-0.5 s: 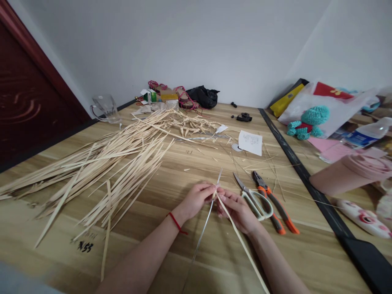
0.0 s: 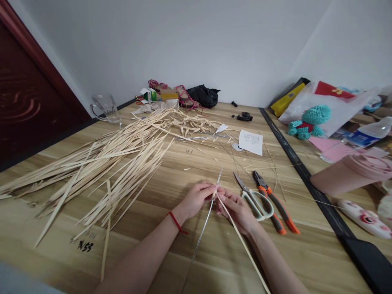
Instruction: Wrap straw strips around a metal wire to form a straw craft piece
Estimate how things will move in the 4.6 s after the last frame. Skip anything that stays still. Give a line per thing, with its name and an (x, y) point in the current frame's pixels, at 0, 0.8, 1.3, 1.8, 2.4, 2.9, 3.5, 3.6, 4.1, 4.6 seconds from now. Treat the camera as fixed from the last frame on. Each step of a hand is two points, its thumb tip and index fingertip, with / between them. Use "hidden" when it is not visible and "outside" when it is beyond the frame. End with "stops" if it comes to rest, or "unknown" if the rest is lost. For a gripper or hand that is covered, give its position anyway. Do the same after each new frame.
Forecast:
straw strip: (243, 241) (238, 242) (243, 242) (249, 240) (247, 238) (245, 240) (235, 240) (230, 241) (221, 242) (226, 242)
right hand: (221, 197)/(216, 196) (222, 197)/(217, 194) (223, 197)/(216, 196) (222, 196)/(218, 199) (221, 196)/(220, 201) (222, 195)/(217, 199) (220, 197)/(217, 204) (219, 198)/(217, 205) (217, 202)/(214, 203) (216, 201)/(214, 202)

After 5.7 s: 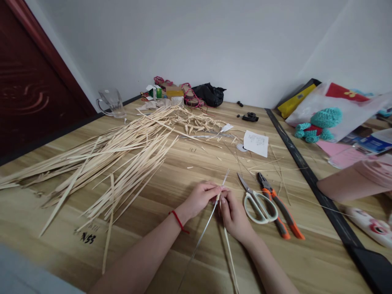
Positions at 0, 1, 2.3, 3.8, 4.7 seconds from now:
straw strip: (228, 243) (222, 242) (224, 247) (200, 166) (207, 164)
left hand: (223, 190)/(227, 193) (224, 192)/(223, 193) (228, 199)/(222, 201) (217, 180)/(222, 188) (228, 202)/(230, 187)
right hand: (221, 200)/(218, 202) (221, 203)/(216, 200) (219, 206)/(214, 203) (220, 203)/(215, 200) (228, 193)/(224, 194)

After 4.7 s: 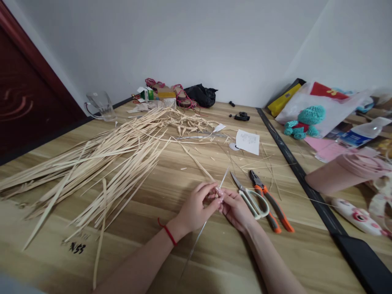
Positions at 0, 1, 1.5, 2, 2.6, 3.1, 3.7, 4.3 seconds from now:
metal wire: (204, 225) (191, 222) (199, 217) (198, 224) (213, 227) (205, 226) (184, 214) (213, 227)
straw strip: (198, 164) (197, 163) (197, 163) (194, 164) (205, 165) (257, 183) (258, 182) (252, 176)
left hand: (220, 201)/(222, 186) (214, 195)/(216, 185) (215, 194)/(203, 178) (217, 193)/(214, 201) (227, 206)/(227, 214) (219, 199)/(220, 203) (191, 174)/(193, 173) (229, 210)/(224, 219)
right hand: (220, 192)/(216, 193) (213, 197)/(208, 193) (207, 205)/(206, 201) (206, 210)/(203, 206) (225, 187)/(211, 189) (250, 182)/(245, 182) (323, 194)/(317, 186) (244, 194)/(242, 186)

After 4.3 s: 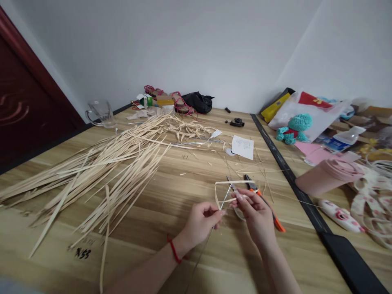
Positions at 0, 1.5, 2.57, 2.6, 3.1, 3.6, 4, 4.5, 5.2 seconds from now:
straw strip: (245, 181) (237, 182) (227, 168) (226, 168) (232, 179) (236, 179) (241, 178) (244, 179) (228, 181)
left hand: (226, 212)/(221, 220) (220, 208)/(220, 213) (211, 193)/(216, 204) (211, 193)/(215, 203) (205, 189)/(199, 211) (207, 191)/(201, 212) (208, 194)/(200, 210) (208, 192)/(205, 206) (201, 195)/(201, 190)
right hand: (238, 197)/(237, 191) (227, 200)/(226, 190) (212, 210)/(209, 208) (212, 210)/(209, 208) (214, 207)/(212, 208) (219, 203)/(213, 206) (222, 202)/(214, 204) (224, 200)/(217, 202) (216, 205)/(208, 210)

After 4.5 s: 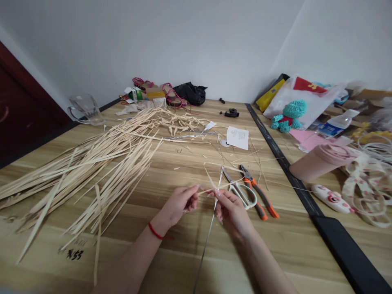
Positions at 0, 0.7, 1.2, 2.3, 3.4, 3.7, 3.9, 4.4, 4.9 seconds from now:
metal wire: (211, 225) (203, 226) (195, 239) (210, 225) (217, 223) (214, 222) (210, 223) (221, 226) (217, 225)
straw strip: (236, 170) (220, 173) (198, 186) (232, 172) (230, 185) (225, 185) (214, 190) (209, 200) (203, 200)
left hand: (200, 185)/(198, 199) (192, 188)/(192, 184) (192, 185)/(201, 180) (209, 195)/(211, 208) (195, 201)/(190, 210) (189, 198)/(182, 198) (199, 191)/(202, 196) (208, 207)/(198, 221) (208, 201)/(201, 215)
right hand: (217, 192)/(210, 195) (208, 198)/(201, 203) (195, 211)/(188, 220) (219, 190)/(212, 193) (250, 177)/(246, 180) (251, 177)/(248, 179) (234, 182)/(229, 184) (240, 181)/(234, 185) (227, 185)/(220, 189)

